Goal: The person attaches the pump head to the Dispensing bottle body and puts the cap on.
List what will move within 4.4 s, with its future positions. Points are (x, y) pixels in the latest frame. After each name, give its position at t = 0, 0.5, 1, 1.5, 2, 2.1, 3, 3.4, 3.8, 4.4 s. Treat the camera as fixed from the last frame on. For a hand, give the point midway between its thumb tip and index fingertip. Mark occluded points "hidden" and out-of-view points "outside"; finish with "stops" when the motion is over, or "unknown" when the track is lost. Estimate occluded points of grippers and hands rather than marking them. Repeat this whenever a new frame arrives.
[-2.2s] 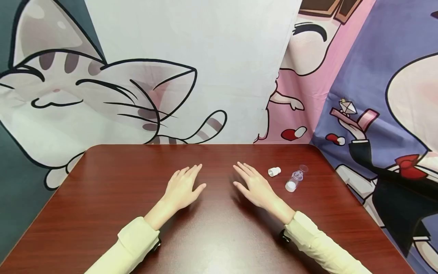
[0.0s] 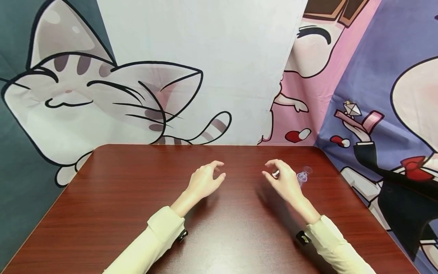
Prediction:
left hand: (224, 170) (229, 170) (234, 169) (239, 166) (242, 166) (244, 166) (248, 165) (249, 165) (254, 165) (266, 165)
right hand: (265, 170) (280, 165) (295, 163) (305, 165) (307, 167) (306, 168) (298, 177) (296, 179) (294, 181) (293, 184)

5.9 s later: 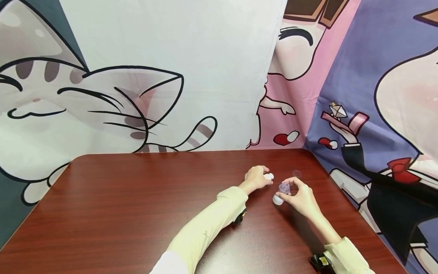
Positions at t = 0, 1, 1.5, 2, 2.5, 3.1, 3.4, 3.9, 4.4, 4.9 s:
white pump head: (269, 177) (267, 176) (265, 174) (264, 173) (267, 175) (275, 177) (278, 176) (282, 175) (285, 176) (287, 177)
left hand: (271, 177) (266, 177) (266, 177) (265, 176) (270, 176) (278, 176) (281, 176) (285, 174) (287, 175) (290, 176)

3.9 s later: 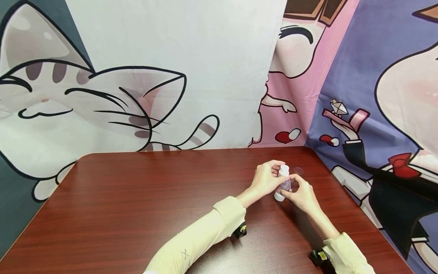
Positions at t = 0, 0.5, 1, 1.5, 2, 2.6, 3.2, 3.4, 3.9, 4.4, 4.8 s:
white pump head: (283, 171) (287, 173) (289, 174) (289, 177) stops
left hand: (287, 171) (289, 172) (291, 173) (291, 176) (292, 178) (292, 179) (295, 179) stops

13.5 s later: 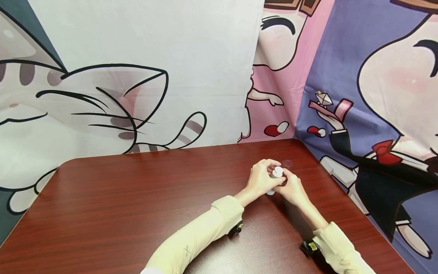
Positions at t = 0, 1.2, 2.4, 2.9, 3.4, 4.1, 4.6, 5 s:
left hand: (283, 172) (282, 173) (282, 174) (282, 163) (282, 159) (289, 162) (289, 165) (289, 165)

